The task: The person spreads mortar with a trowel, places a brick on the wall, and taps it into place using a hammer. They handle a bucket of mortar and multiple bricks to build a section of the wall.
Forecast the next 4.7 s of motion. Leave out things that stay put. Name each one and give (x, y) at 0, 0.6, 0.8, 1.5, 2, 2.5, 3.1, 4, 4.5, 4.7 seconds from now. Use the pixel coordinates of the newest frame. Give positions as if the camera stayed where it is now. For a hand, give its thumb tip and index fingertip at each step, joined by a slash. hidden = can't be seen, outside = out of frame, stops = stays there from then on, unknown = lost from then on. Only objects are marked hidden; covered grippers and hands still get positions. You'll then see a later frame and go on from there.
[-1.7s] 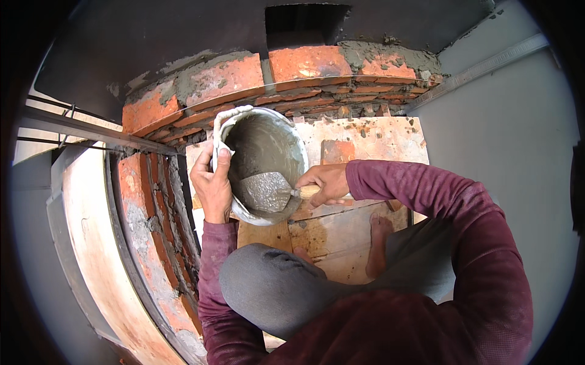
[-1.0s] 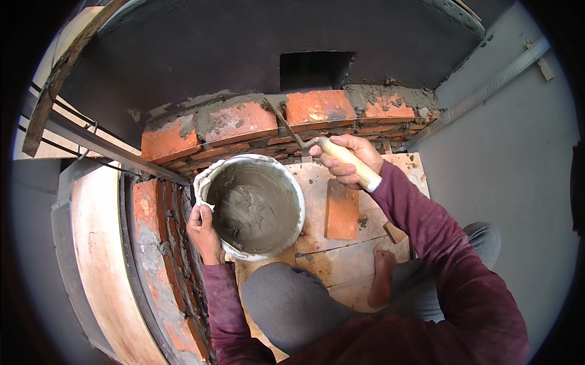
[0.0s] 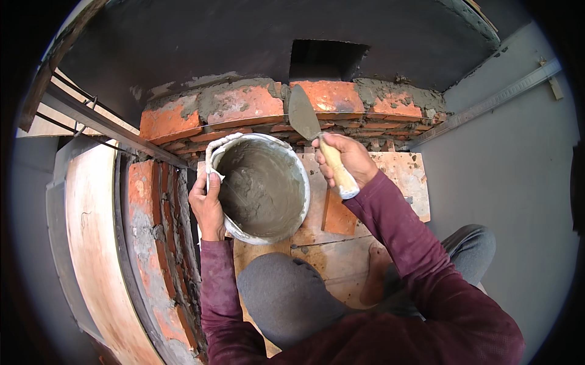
white mortar bucket: (258, 189) (265, 187) (263, 193) (283, 194) (289, 189) (253, 190) (257, 189) stops
wooden-handled trowel: (314, 133) (318, 121) (343, 128) (298, 186) (295, 216) (327, 102) (318, 104) (333, 65) (345, 71) (311, 67)
left hand: (215, 173)/(216, 166) (224, 168)/(226, 163) (221, 174)/(225, 172) (262, 172)/(256, 161) (269, 169)/(261, 159) (200, 184)/(206, 179) (204, 180)/(210, 175) (214, 172)/(218, 168) (209, 171)/(214, 166) (216, 172)/(218, 166)
right hand: (324, 133)/(313, 144) (331, 130)/(340, 141) (357, 154)/(363, 147) (320, 215)/(317, 203) (317, 230)/(310, 223) (353, 136)/(347, 126) (335, 112)/(336, 120) (347, 67)/(352, 67) (383, 88)/(382, 79) (345, 80)/(335, 65)

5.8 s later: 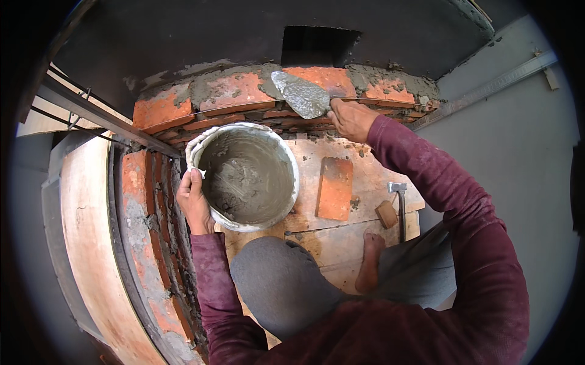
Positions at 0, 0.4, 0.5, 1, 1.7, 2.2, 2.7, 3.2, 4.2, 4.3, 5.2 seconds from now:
white mortar bucket: (244, 177) (248, 174) (250, 175) (255, 173) (262, 176) (276, 179) (277, 184) (258, 176) stops
wooden-handled trowel: (314, 102) (287, 100) (293, 100) (397, 117) (284, 186) (288, 155) (285, 202) (315, 190) (382, 104) (381, 97) (375, 100)
left hand: (194, 170)/(199, 164) (199, 164)/(205, 158) (203, 163)/(207, 157) (216, 159)/(215, 150) (230, 150)/(227, 139) (265, 155)/(259, 142) (260, 172)/(252, 154) (216, 164)/(215, 156) (212, 160)/(212, 151) (218, 156)/(217, 147) (217, 157)/(219, 149)
right hand: (330, 113)/(340, 116) (308, 118)/(316, 116) (311, 121)/(315, 116) (403, 126)/(406, 136) (312, 199)/(308, 184) (312, 188)/(307, 173) (313, 220)/(301, 213) (360, 201)/(335, 199) (397, 118)/(395, 118) (395, 105)/(394, 105) (388, 108)/(387, 121)

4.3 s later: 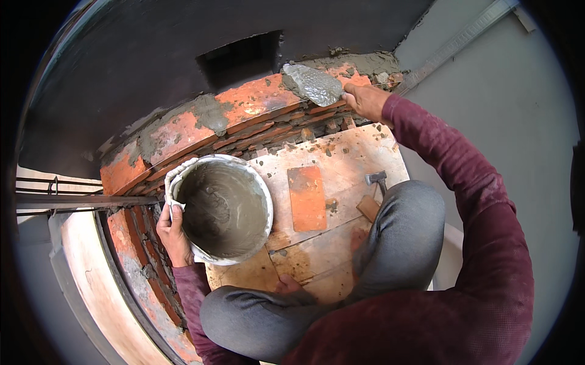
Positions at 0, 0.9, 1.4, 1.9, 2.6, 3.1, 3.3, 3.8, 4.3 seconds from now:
white mortar bucket: (219, 209) (220, 210) (218, 210) (222, 208) (225, 209) (226, 211) (225, 209) (227, 208) (230, 214)
wooden-handled trowel: (326, 90) (317, 98) (377, 90) (386, 84) (330, 101) (368, 84) (305, 106) (342, 101) (393, 109)
left hand: (176, 206)/(176, 195) (176, 206)/(178, 196) (173, 206)/(176, 195) (179, 203)/(181, 193) (186, 200)/(188, 194) (187, 201)/(189, 195) (187, 197)/(187, 189) (193, 195)/(189, 181) (187, 213)/(183, 196)
right hand: (344, 95)/(345, 94) (334, 102)/(338, 115) (394, 87)/(382, 99) (390, 90)/(388, 99) (339, 102)/(338, 115) (374, 87)/(373, 95) (327, 97)/(318, 115) (363, 104)/(367, 108) (406, 113)/(407, 125)

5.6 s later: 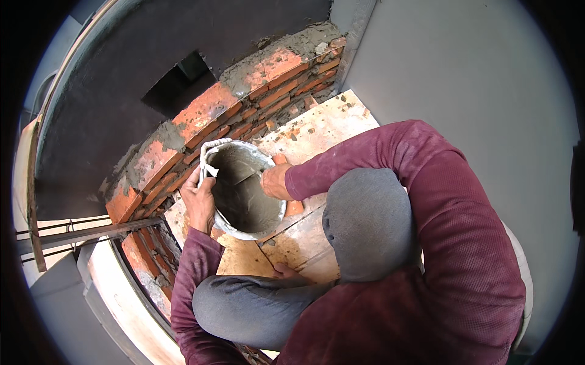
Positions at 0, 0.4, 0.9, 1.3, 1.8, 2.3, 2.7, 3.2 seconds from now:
white mortar bucket: (243, 189) (238, 196) (219, 199) (217, 202) (207, 215) (184, 340) outside hidden
wooden-handled trowel: (253, 174) (257, 213) (315, 89) (335, 55) (293, 73) (426, 122) (307, 98) (128, 309)
left hand: (209, 181)/(205, 165) (206, 189)/(203, 174) (174, 197)/(180, 190) (177, 200)/(179, 195) (177, 238)/(167, 225) outside unknown
right hand: (277, 189)/(276, 184) (283, 218)/(272, 218) (340, 97)/(325, 100) (339, 56)/(333, 65) (296, 79)/(294, 88) (438, 135)/(442, 134) (355, 73)/(347, 72) (121, 284)/(125, 280)

